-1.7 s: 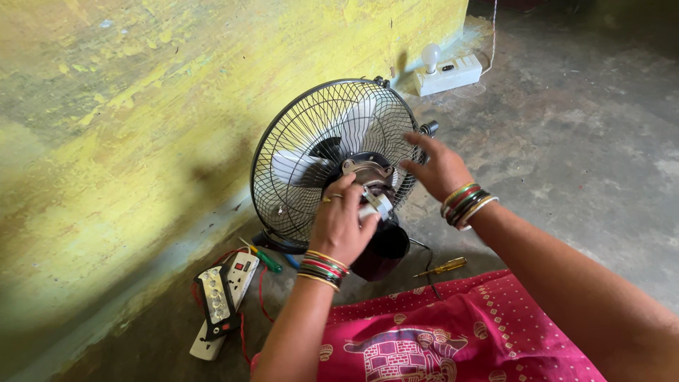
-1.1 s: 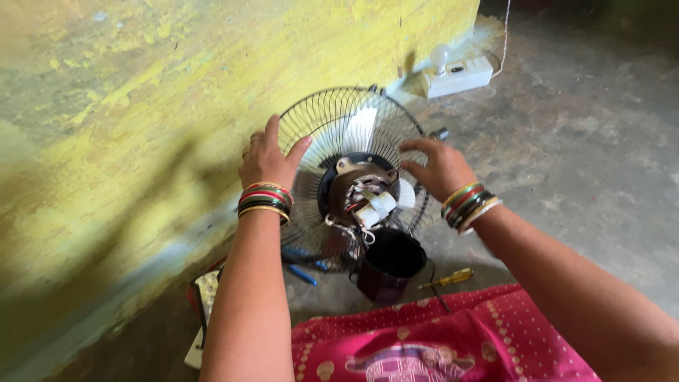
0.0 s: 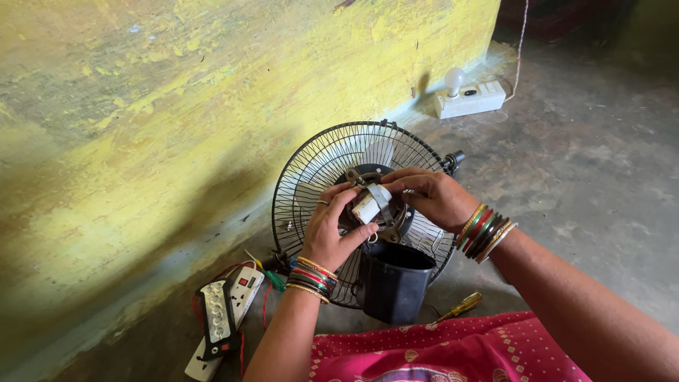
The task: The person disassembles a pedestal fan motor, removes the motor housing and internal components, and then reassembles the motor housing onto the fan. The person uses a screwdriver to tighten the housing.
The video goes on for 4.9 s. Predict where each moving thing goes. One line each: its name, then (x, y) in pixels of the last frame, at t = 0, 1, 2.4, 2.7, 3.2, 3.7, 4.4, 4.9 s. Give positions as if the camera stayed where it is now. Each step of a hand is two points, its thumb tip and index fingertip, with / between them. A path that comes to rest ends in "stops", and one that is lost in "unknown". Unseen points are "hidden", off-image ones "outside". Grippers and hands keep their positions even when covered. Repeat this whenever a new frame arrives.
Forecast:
black plastic motor housing: (396, 282) (396, 282) (396, 282) (396, 282) (396, 282) (396, 282) (396, 282) (375, 290)
white cylindrical capacitor: (370, 204) (373, 202) (370, 203) (368, 202) (361, 198) (329, 192) (315, 223) (315, 227)
left hand: (377, 227)/(357, 189) (372, 219)/(361, 200) (383, 215)/(368, 183) (381, 215)/(366, 185) (365, 205)/(357, 194) (328, 198)/(327, 193) (320, 228)/(302, 205) (356, 296)/(350, 231)
right hand: (404, 201)/(383, 187) (387, 214)/(378, 181) (391, 199)/(388, 194) (392, 201)/(388, 192) (388, 209)/(377, 178) (390, 210)/(381, 185) (411, 265)/(395, 234) (411, 248)/(398, 243)

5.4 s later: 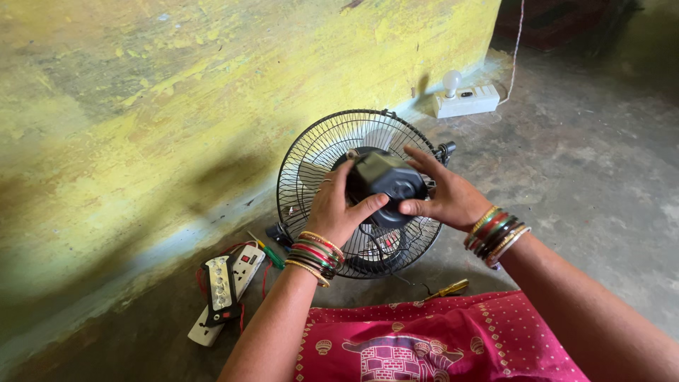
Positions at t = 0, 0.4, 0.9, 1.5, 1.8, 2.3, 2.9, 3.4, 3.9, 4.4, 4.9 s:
black plastic motor housing: (386, 188) (379, 197) (364, 183) (352, 188) (351, 185) (354, 166) (356, 147) (339, 148) (323, 159) (330, 162) (349, 147)
white cylindrical capacitor: (326, 204) (332, 206) (342, 201) (349, 179) hidden hidden hidden hidden hidden hidden hidden
left hand: (382, 197)/(353, 162) (323, 196)/(311, 181) (341, 213)/(334, 189) (345, 194)/(349, 166) (368, 202)/(361, 177) (377, 211)/(346, 154) (377, 207)/(344, 156) (371, 220)/(334, 150) (370, 217)/(339, 151) (371, 226)/(344, 152) (386, 199)/(359, 136)
right hand: (405, 216)/(412, 149) (402, 211)/(398, 159) (418, 188)/(408, 158) (407, 217)/(403, 165) (405, 223)/(402, 170) (377, 154)/(393, 158) (391, 201)/(375, 138) (394, 207)/(376, 138) (388, 203)/(368, 132) (385, 201)/(371, 129) (393, 175)/(371, 125)

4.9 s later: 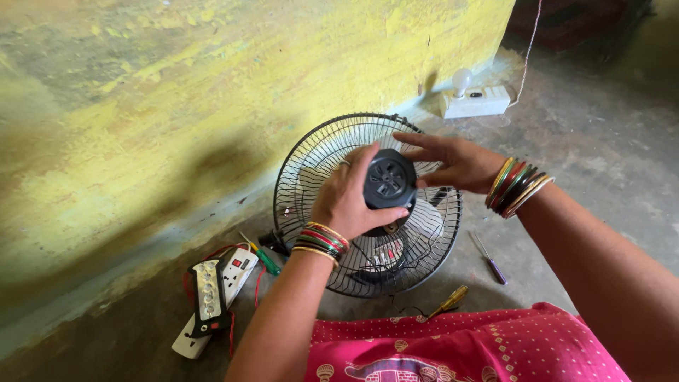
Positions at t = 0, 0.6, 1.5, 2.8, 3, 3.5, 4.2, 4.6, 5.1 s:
black wire-cage fan: (367, 204) (367, 204) (369, 198) (377, 186) (380, 176) (388, 175) (396, 168) (392, 159) (390, 164)
black plastic motor housing: (388, 181) (385, 175) (373, 183) (406, 198) (408, 199) (408, 192) (416, 193) (419, 193) (412, 192)
left hand: (403, 214)/(376, 141) (399, 206)/(368, 139) (305, 151)/(302, 178) (412, 237)/(391, 162) (415, 235)/(396, 163) (414, 228)/(394, 155) (420, 229)/(404, 156) stops
right hand: (413, 187)/(390, 129) (390, 166)/(385, 136) (349, 145)/(369, 154) (474, 159)/(456, 166) (448, 176)/(440, 175) (446, 191)/(442, 186) (448, 194)/(444, 189) (450, 197)/(443, 191) (428, 203)/(427, 189)

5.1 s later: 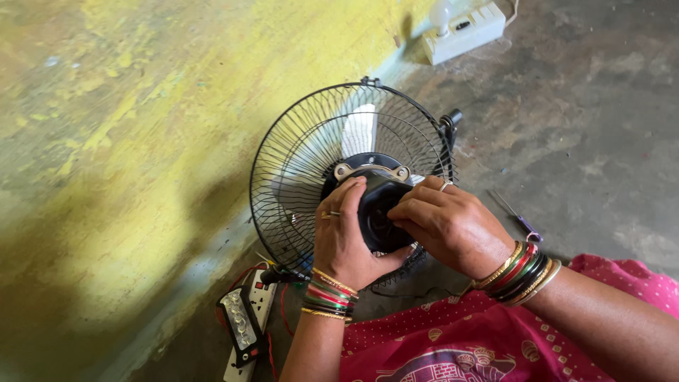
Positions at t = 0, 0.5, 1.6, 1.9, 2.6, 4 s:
black wire-cage fan: (351, 186) (343, 197) (337, 209) (334, 211) (340, 212) (344, 207)
right hand: (403, 228)/(396, 214) (402, 226)/(396, 218) (400, 213)/(398, 208) (398, 213)/(408, 202) (397, 227)/(395, 219) (397, 222)/(398, 215)

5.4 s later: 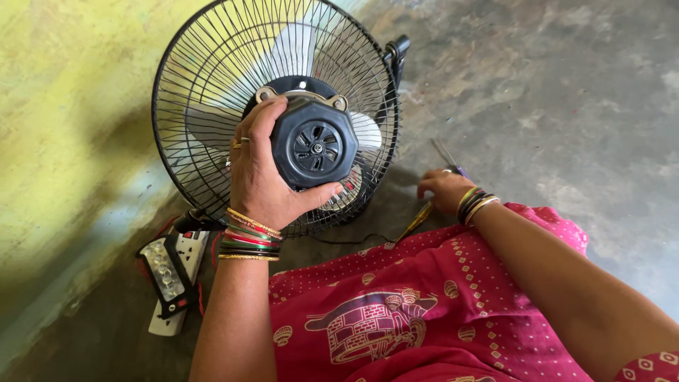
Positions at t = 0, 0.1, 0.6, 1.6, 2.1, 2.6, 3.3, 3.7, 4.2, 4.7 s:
black wire-cage fan: (276, 115) (275, 113) (271, 106) (267, 118) (265, 122) (263, 123) (259, 125) stops
black plastic motor housing: (314, 144) (313, 143) (315, 137) stops
purple-handled screwdriver: (451, 164) (451, 164) (459, 155) (382, 145) (374, 142) (359, 142) (343, 143) (347, 139) (336, 153) (326, 146)
left hand: (335, 184)/(279, 101) (335, 182)/(279, 100) (338, 179)/(278, 94) (337, 173)/(298, 120) (337, 175)/(295, 118) (338, 174)/(294, 119) (339, 174)/(295, 119) (337, 173)/(295, 116) stops
right hand: (434, 198)/(423, 195) (434, 204)/(419, 201) (461, 156)/(468, 150) (410, 145)/(410, 126) (400, 135)/(408, 118) (383, 121)/(414, 122) (363, 119)/(378, 99) (382, 122)/(391, 104) (365, 145)/(367, 119) (352, 131)/(350, 114)

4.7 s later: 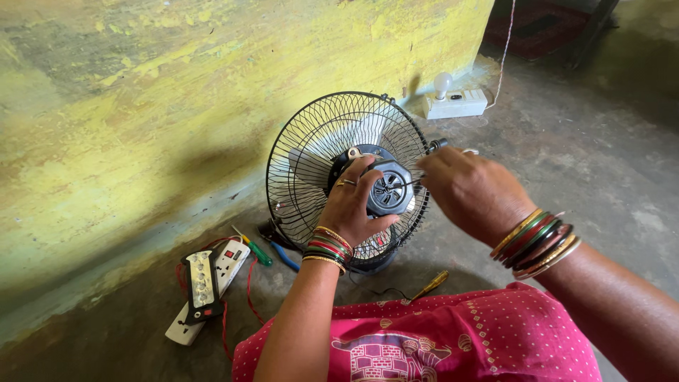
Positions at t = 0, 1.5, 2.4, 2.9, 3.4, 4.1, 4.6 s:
right hand: (427, 180)/(428, 171) (420, 184)/(432, 166) (431, 178)/(432, 167) (420, 180)/(429, 167) (435, 182)/(441, 170) (441, 183)/(435, 178) (432, 183)/(450, 171)

